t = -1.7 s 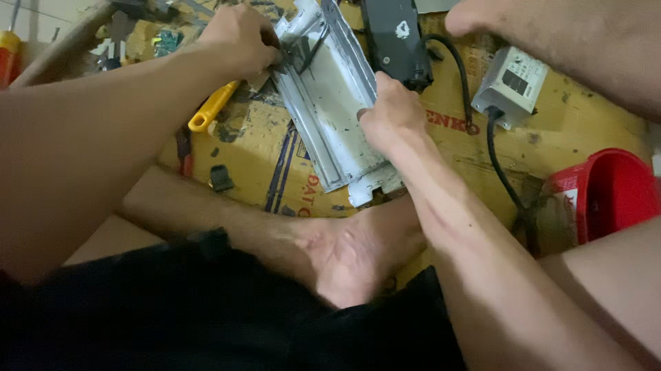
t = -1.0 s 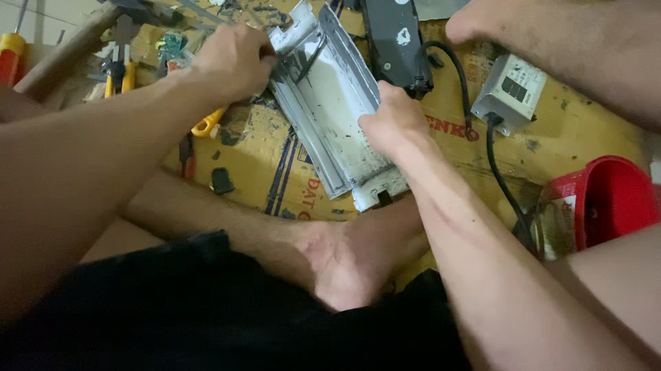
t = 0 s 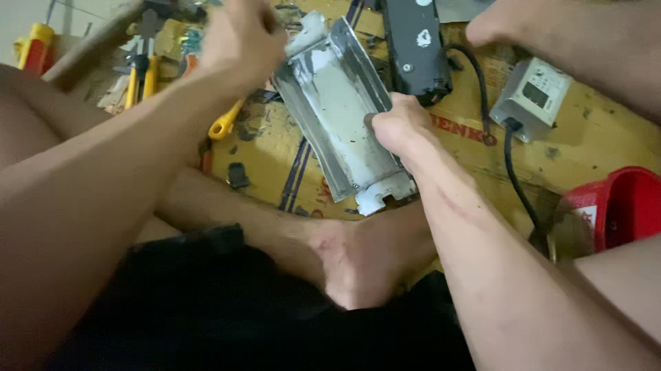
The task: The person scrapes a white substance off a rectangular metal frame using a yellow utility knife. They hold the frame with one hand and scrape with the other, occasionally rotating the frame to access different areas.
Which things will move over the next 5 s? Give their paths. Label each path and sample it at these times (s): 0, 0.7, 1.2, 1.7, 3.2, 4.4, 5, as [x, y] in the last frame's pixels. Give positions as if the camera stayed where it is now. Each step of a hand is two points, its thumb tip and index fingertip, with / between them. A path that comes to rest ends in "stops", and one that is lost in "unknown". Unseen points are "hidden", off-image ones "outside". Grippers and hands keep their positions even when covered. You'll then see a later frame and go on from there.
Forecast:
rectangular metal frame: [341, 113] [324, 95] [335, 101] [316, 92] [255, 103] [263, 108] [270, 109]
yellow-handled knife: [236, 107] [236, 107] [245, 76] [211, 71] [199, 121] [196, 115] [213, 107]
left hand: [276, 35]/[280, 45] [229, 57]/[215, 52] [247, 100]/[221, 74] [217, 76]/[207, 69] [245, 90]/[234, 104] [239, 91]/[236, 107] [253, 79]/[249, 101]
right hand: [375, 121]/[372, 117] [316, 152]/[361, 99] [292, 129]/[376, 90] [353, 85]/[352, 88] [304, 112]/[325, 124] [304, 115]/[321, 129] [306, 116]/[305, 112]

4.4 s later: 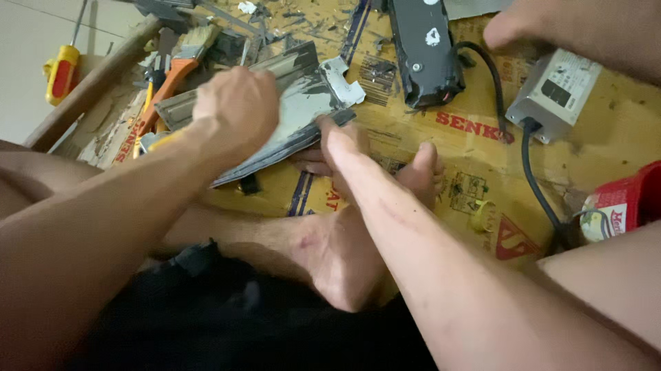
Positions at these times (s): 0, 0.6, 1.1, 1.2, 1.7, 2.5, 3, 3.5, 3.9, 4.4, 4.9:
rectangular metal frame: [279, 111] [285, 111] [270, 113] [274, 116] [265, 110] [236, 117] [239, 119] [242, 115] [250, 124] [255, 128] [251, 121]
yellow-handled knife: [212, 118] [225, 110] [227, 110] [227, 110] [229, 119] [231, 137] [226, 128] [228, 125] [222, 111] [223, 98] [235, 113]
left hand: [255, 95]/[253, 111] [268, 83]/[265, 104] [277, 88]/[274, 92] [272, 105]/[284, 103] [295, 97]/[279, 114] [291, 103]/[277, 112] [291, 99]/[281, 108] [291, 110]/[286, 114] [279, 98]/[274, 111] [286, 94]/[275, 112] [302, 118]/[294, 131]
right hand: [318, 116]/[336, 130] [321, 117]/[320, 114] [326, 112]/[339, 126] [323, 114]/[334, 125] [327, 112]/[338, 136] [336, 108]/[357, 88] [332, 108]/[353, 83] [336, 108]/[352, 84] [338, 104]/[351, 88] [341, 98]/[354, 82] [342, 99]/[354, 82]

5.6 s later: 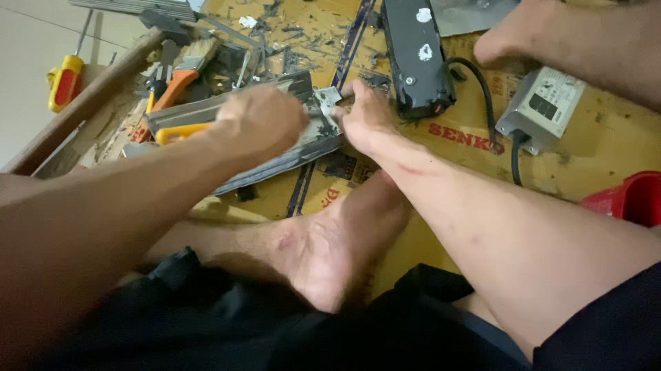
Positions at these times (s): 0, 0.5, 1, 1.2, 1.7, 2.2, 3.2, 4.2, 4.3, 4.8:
rectangular metal frame: [246, 134] [247, 137] [243, 137] [246, 135] [243, 137] [238, 131] [236, 130] [229, 132] [232, 133] [316, 114]
yellow-handled knife: [227, 128] [224, 114] [231, 108] [243, 108] [217, 120] [217, 136] [213, 152] [221, 151] [218, 153] [218, 142]
left hand: [287, 124]/[275, 132] [284, 104]/[271, 120] [299, 123]/[287, 123] [301, 122]/[297, 121] [282, 112]/[270, 133] [271, 126]/[265, 144] [283, 123]/[266, 139] [262, 126]/[255, 138] [256, 126]/[249, 140] [256, 115]/[255, 126]
right hand: [331, 114]/[343, 99] [332, 113]/[343, 98] [334, 111]/[342, 99] [335, 112]/[340, 100] [333, 112]/[340, 97] [333, 115]/[342, 100] [331, 113]/[340, 99] [257, 152]/[289, 205] [255, 149]/[290, 172] [325, 129]/[355, 104]

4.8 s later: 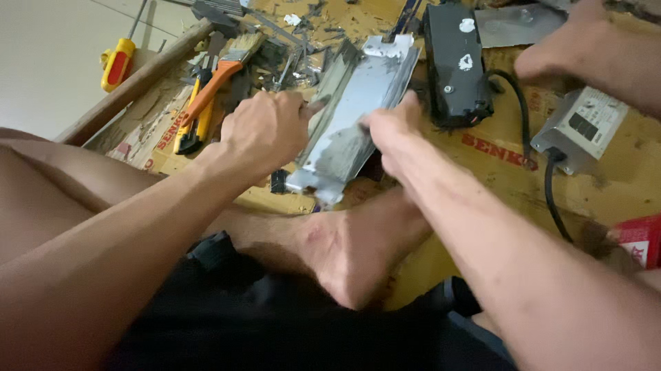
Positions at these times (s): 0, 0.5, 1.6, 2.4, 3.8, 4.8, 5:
rectangular metal frame: [356, 113] [379, 120] [363, 116] stops
yellow-handled knife: [263, 132] [233, 127] [233, 156] [224, 158] [231, 153] [233, 130] [246, 135]
left hand: [303, 108]/[299, 119] [288, 104]/[281, 124] [299, 128]/[287, 141] [292, 133]/[283, 144] [290, 132]/[278, 142] [289, 119]/[280, 137] [298, 125]/[291, 137]
right hand: [364, 129]/[395, 107] [387, 133]/[403, 113] [379, 137]/[403, 106] [378, 138]/[404, 109] [384, 140]/[409, 111] [382, 137]/[406, 107] [380, 138]/[403, 104]

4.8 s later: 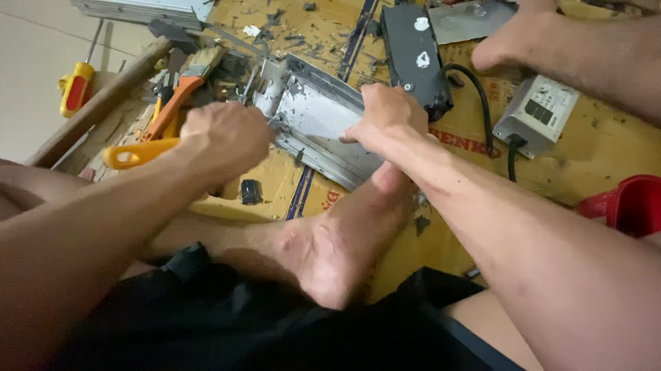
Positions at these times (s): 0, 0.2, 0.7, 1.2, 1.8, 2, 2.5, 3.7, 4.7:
yellow-handled knife: [191, 146] [204, 150] [199, 145] [181, 170] [173, 173] [171, 177] [176, 174] [173, 174] [182, 183]
left hand: [247, 130]/[241, 148] [256, 135]/[252, 147] [265, 133]/[250, 150] [237, 147]/[236, 158] [233, 133]/[224, 157] [234, 135]/[224, 155] [229, 159]/[224, 160] [231, 142]/[223, 162] [242, 158]/[236, 172]

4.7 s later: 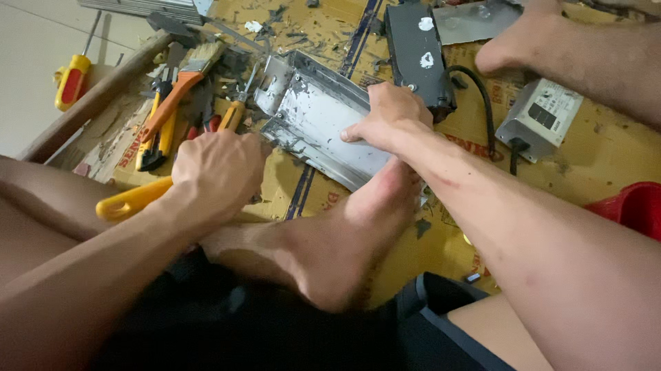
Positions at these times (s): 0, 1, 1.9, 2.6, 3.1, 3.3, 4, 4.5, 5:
yellow-handled knife: [184, 180] [184, 161] [178, 170] [188, 156] [190, 137] [196, 160] [192, 163] stops
left hand: [245, 157]/[238, 170] [247, 147]/[239, 164] [231, 146]/[227, 167] [250, 158]/[237, 166] [258, 123]/[242, 153] [268, 146]/[253, 166] [274, 127]/[248, 143] [246, 134]/[242, 153] [252, 161]/[245, 159]
right hand: [344, 139]/[371, 101] [343, 145]/[370, 113] [345, 140]/[371, 116] [341, 149]/[370, 120] [341, 146]/[370, 116] [342, 140]/[367, 111] [337, 140]/[373, 115] [343, 138]/[369, 110] [343, 143]/[370, 117]

